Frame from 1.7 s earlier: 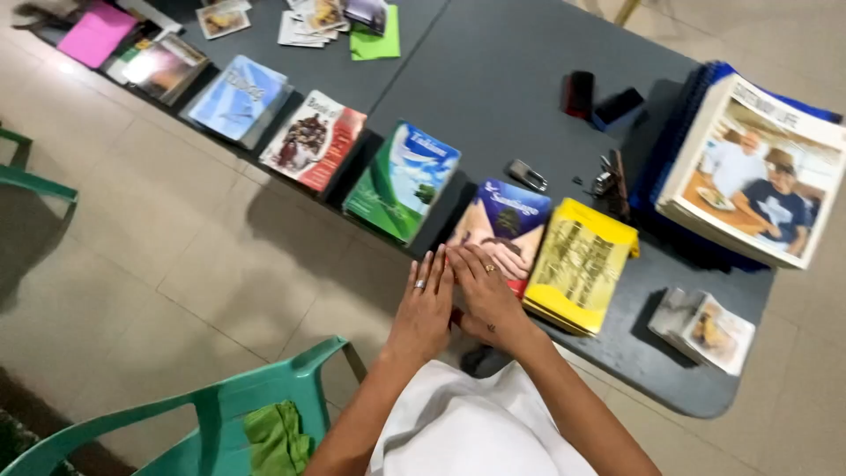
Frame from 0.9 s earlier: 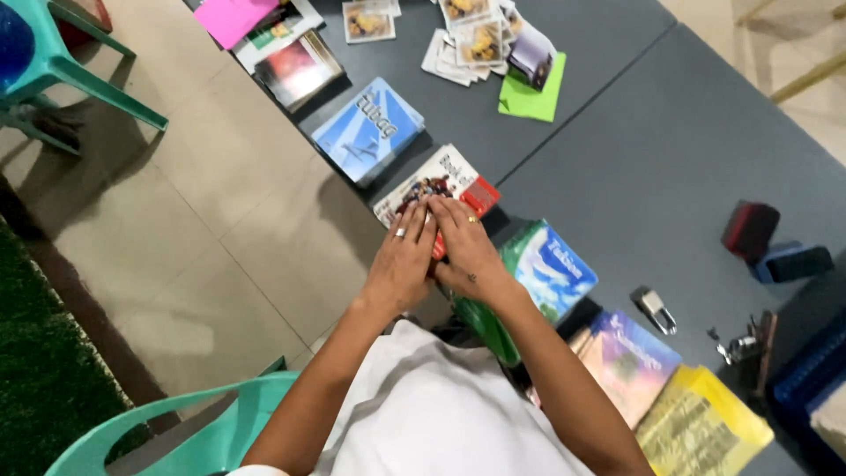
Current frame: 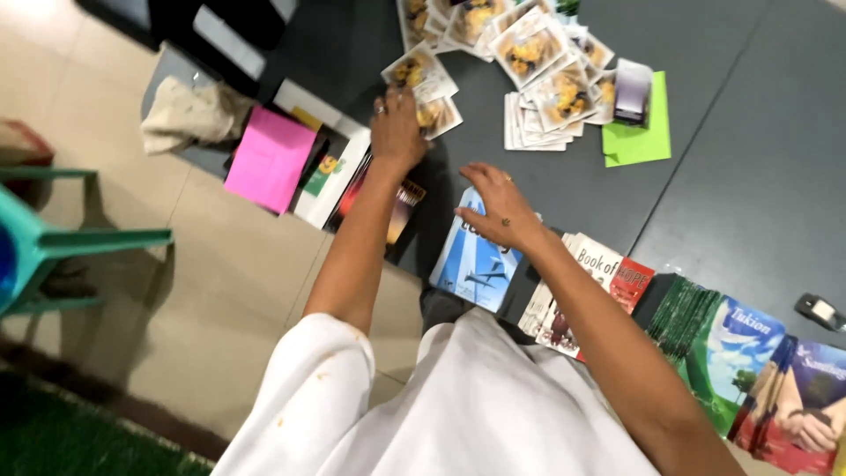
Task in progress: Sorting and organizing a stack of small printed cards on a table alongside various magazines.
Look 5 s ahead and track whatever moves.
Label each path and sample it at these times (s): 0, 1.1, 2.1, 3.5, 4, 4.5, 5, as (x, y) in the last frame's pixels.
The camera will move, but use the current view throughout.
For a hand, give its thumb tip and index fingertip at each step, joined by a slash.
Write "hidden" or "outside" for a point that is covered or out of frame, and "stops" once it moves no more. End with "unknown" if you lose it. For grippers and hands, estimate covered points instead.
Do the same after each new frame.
small cards with yellow picture: (435, 116) (769, 370) outside hidden hidden hidden hidden
left hand: (430, 145)/(406, 89) (688, 366)/(779, 323) outside outside outside (696, 460)/(707, 422) (584, 375)/(578, 331)
right hand: (461, 213)/(464, 169) (742, 377)/(817, 355) outside outside outside (716, 473)/(731, 431) (606, 368)/(595, 334)

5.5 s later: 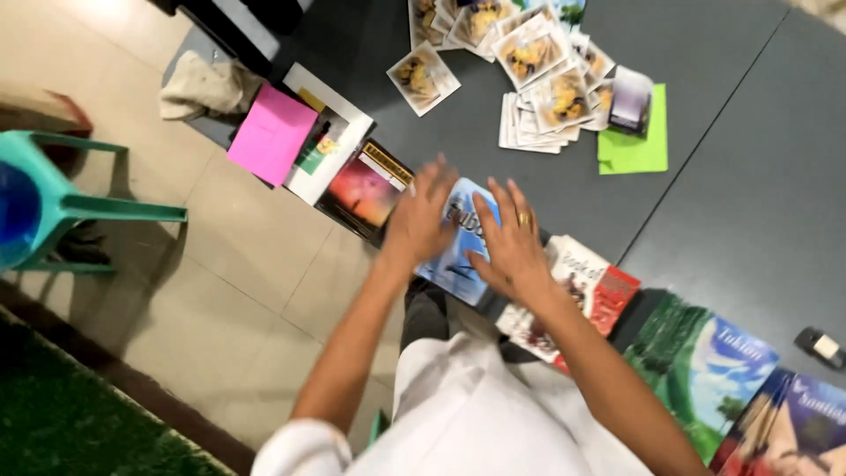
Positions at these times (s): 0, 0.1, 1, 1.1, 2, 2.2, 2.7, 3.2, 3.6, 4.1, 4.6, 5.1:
small cards with yellow picture: (423, 79) (423, 79) (525, 184) (551, 223) outside outside outside outside hidden hidden hidden hidden
left hand: (454, 220)/(454, 173) (447, 173)/(431, 132) (510, 197)/(502, 190) (540, 244)/(531, 231) outside outside outside outside outside outside outside outside
right hand: (470, 255)/(478, 195) (449, 236)/(460, 178) (490, 241)/(558, 180) (525, 260)/(596, 202) outside outside outside outside outside outside outside outside

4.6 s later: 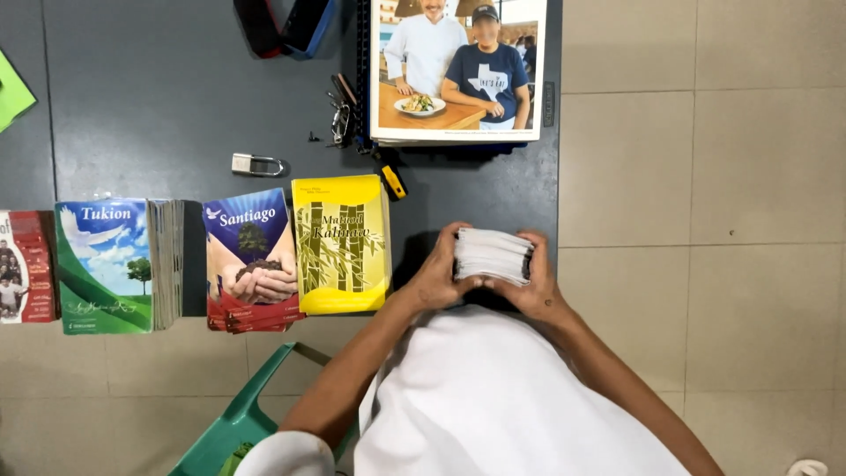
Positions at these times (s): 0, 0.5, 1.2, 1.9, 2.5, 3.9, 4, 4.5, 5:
thick stack of small printed cards: (492, 257) (494, 252) (493, 251) (488, 232) (480, 259) (506, 256) stops
left hand: (485, 283)/(467, 224) (484, 265)/(471, 211) (473, 263)/(467, 213) (464, 254)/(455, 201) (470, 293)/(441, 251) (449, 315)/(445, 230) (437, 328)/(431, 241) (376, 336)/(353, 284) (292, 396)/(266, 370)
right hand: (490, 282)/(517, 236) (491, 273)/(522, 221) (492, 262)/(510, 225) (485, 260)/(508, 221) (482, 283)/(512, 245) (458, 311)/(453, 230) (445, 328)/(437, 240) (388, 342)/(359, 281) (311, 388)/(247, 360)

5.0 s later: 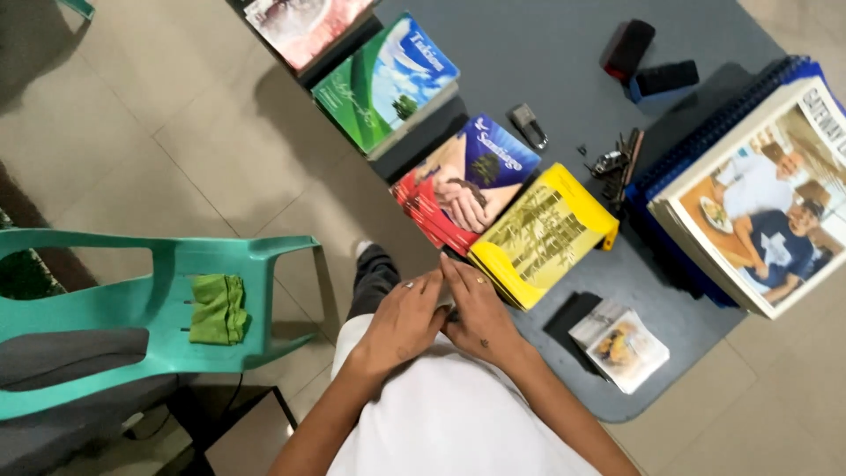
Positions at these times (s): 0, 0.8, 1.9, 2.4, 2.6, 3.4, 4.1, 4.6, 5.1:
small purple-backed cards: hidden hidden outside outside outside (282, 87) (346, 300) (522, 354) (603, 385)
left hand: (442, 310)/(439, 273) (223, 185)/(224, 149) outside outside outside (277, 67)/(280, 59) (281, 306)/(303, 334) (464, 338)/(502, 362) (561, 382)/(645, 369)
right hand: (451, 318)/(446, 254) (229, 174)/(231, 126) outside outside outside (290, 112)/(321, 112) (332, 333)/(368, 347) (547, 363)/(578, 358) (616, 386)/(658, 366)

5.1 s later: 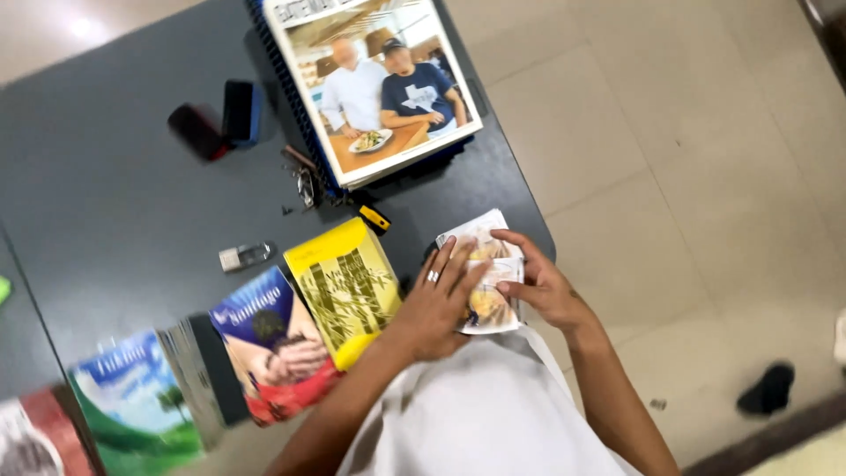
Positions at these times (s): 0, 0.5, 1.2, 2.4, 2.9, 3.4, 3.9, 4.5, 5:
small purple-backed cards: (492, 297) (497, 260) hidden hidden hidden hidden hidden hidden hidden
left hand: (478, 334)/(486, 259) (487, 307)/(485, 234) (488, 288)/(483, 233) outside/(171, 460) outside outside outside outside outside
right hand: (497, 284)/(495, 231) (512, 264)/(499, 225) (503, 282)/(495, 225) outside/(172, 453) outside outside outside outside outside

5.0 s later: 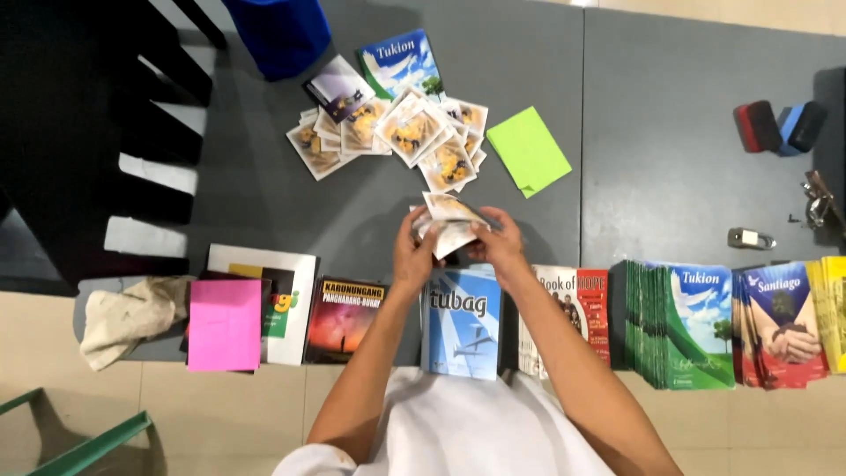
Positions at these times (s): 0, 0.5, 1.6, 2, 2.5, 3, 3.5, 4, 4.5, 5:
small cards with yellow picture: (452, 222) (484, 219) (700, 324) (753, 296) (805, 261) outside (844, 275) stops
small card with yellow picture: hidden (482, 257) (787, 363) outside outside outside outside outside outside hidden
left hand: (437, 228)/(427, 207) (429, 239)/(418, 223) (777, 332)/(754, 313) (821, 298)/(801, 286) outside outside outside outside outside outside
right hand: (473, 225)/(480, 212) (506, 231)/(515, 206) (809, 360)/(816, 344) outside outside outside outside outside outside outside

